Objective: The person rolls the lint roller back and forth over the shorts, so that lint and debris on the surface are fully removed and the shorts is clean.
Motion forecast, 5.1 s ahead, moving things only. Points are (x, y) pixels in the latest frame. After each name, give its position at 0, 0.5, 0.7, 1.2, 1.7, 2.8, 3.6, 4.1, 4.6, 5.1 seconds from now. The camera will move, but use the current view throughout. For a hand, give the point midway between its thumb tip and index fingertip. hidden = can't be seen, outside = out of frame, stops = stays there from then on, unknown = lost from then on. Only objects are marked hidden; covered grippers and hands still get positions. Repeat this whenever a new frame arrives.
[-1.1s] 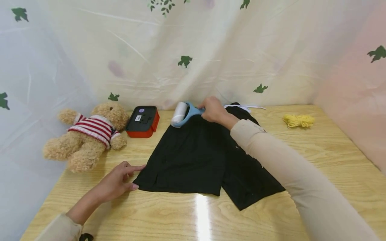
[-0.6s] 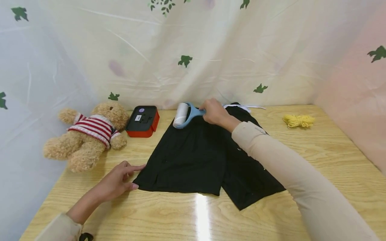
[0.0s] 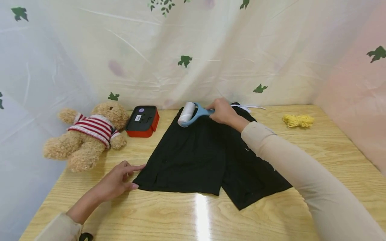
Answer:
blue lint roller with white roll: (194, 114) (207, 113) (212, 112) (225, 111) (240, 109) (251, 109) (276, 102) (304, 105) (321, 121) (322, 138)
right hand: (210, 114) (222, 111) (227, 110) (241, 107) (257, 104) (268, 108) (294, 107) (325, 116) (344, 136) (346, 152)

